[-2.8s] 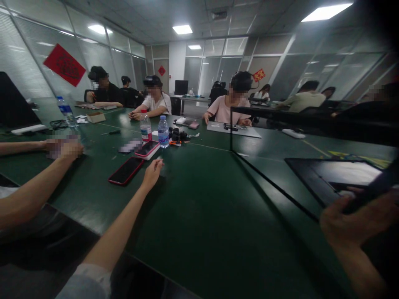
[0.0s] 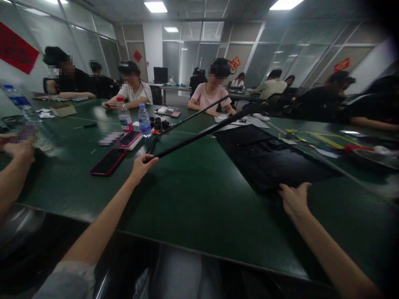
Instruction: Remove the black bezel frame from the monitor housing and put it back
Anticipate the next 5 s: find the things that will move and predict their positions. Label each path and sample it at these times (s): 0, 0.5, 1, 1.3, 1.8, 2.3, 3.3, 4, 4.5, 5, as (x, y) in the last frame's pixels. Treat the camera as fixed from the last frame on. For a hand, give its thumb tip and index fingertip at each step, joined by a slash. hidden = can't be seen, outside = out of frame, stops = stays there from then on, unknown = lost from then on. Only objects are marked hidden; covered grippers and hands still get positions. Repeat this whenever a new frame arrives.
black bezel frame: (203, 126) (202, 133) (192, 144) (190, 149) (190, 147) (190, 148) (192, 148) (191, 150) stops
black monitor housing: (271, 155) (190, 149) stops
left hand: (159, 158)/(154, 158) (159, 161)/(153, 158) (157, 168)/(152, 163) (158, 170)/(154, 166) (159, 169)/(154, 165) (148, 156)/(140, 149) (143, 155)/(140, 152) (144, 154)/(141, 153) (143, 151)/(142, 154) (144, 152)/(141, 150)
right hand: (277, 184)/(309, 180) (252, 147)/(246, 148) (235, 160)/(233, 156) (234, 161)/(233, 156) (236, 159)/(236, 154) (235, 160)/(234, 154) (238, 161)/(240, 157) (236, 162)/(238, 158) (236, 162)/(238, 155) (236, 161)/(242, 153)

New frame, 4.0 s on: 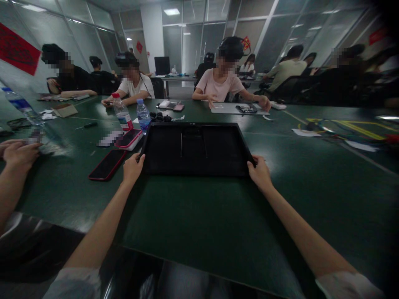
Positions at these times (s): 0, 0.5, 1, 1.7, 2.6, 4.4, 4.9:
black bezel frame: (195, 149) (195, 149) (194, 151) (194, 150) (196, 158) hidden hidden
black monitor housing: (195, 149) (195, 149) (195, 149) (193, 151) (196, 160) hidden (361, 167)
right hand: (247, 160)/(250, 156) (247, 161)/(250, 153) (248, 160)/(254, 151) (225, 162)/(228, 152) (258, 164)/(267, 153) unknown

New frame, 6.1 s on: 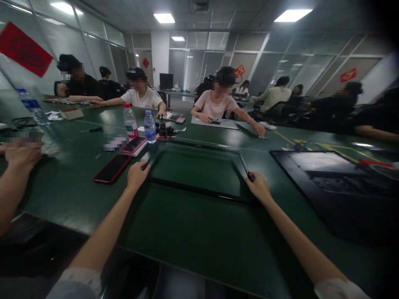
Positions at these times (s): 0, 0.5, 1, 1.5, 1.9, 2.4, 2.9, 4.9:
black bezel frame: (197, 168) (197, 171) (196, 167) (196, 166) (196, 167) (196, 167) (197, 167) (203, 129)
black monitor housing: (337, 184) (337, 184) (337, 184) (337, 184) (337, 184) (337, 184) (337, 184) (278, 171)
left hand: (149, 166)/(147, 164) (148, 167)/(146, 166) (150, 168)/(148, 166) (150, 168)/(148, 166) (151, 168)/(148, 166) (151, 168)/(148, 166) (151, 168)/(149, 167) (160, 164)/(156, 165)
right hand: (245, 177)/(245, 172) (243, 178)/(243, 175) (246, 181)/(244, 172) (247, 182)/(244, 172) (247, 183)/(244, 173) (247, 183)/(244, 174) (249, 182)/(245, 173) (298, 203)/(328, 196)

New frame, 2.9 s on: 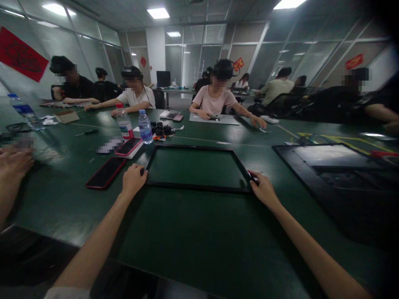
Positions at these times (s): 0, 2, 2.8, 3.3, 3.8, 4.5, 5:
black bezel frame: (195, 167) (199, 126) (203, 155) (199, 158) (196, 159) stops
black monitor housing: (339, 179) (283, 170) (196, 161) stops
left hand: (146, 170)/(145, 169) (154, 166)/(150, 167) (161, 175)/(155, 172) (162, 178)/(156, 173) (156, 170)/(152, 161) (146, 165)/(141, 163) (145, 163)/(141, 158)
right hand: (251, 181)/(246, 171) (306, 204)/(339, 195) (274, 155)/(255, 160) (253, 175)/(251, 167) unknown

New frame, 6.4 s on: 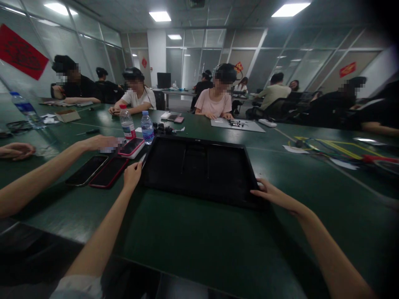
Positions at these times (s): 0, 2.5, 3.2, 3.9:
black bezel frame: (197, 169) hidden (210, 154) (199, 167)
black monitor housing: (197, 169) (327, 177) stops
left hand: (141, 163)/(142, 166) (144, 164)/(146, 165) (150, 162)/(147, 155) (151, 169)/(150, 168)

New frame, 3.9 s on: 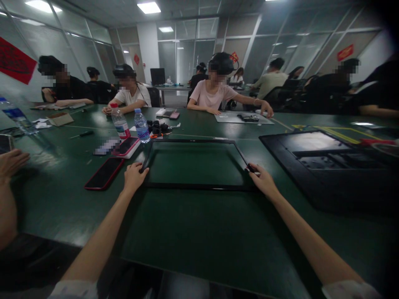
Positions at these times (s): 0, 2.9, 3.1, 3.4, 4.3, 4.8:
black bezel frame: (196, 163) (214, 129) (209, 137) (204, 149) (202, 159) (193, 161)
black monitor housing: (321, 164) (209, 163) (201, 159) (201, 159) (201, 159) (193, 161)
left hand: (147, 168)/(146, 167) (156, 169)/(150, 167) (157, 171)/(150, 168) (164, 176)/(157, 171) (161, 171)/(156, 161) (142, 165)/(139, 163)
right hand: (249, 172)/(247, 163) (257, 177)/(254, 167) (260, 161)/(259, 158) (262, 158)/(256, 160) (253, 172)/(255, 163) (247, 172)/(248, 161)

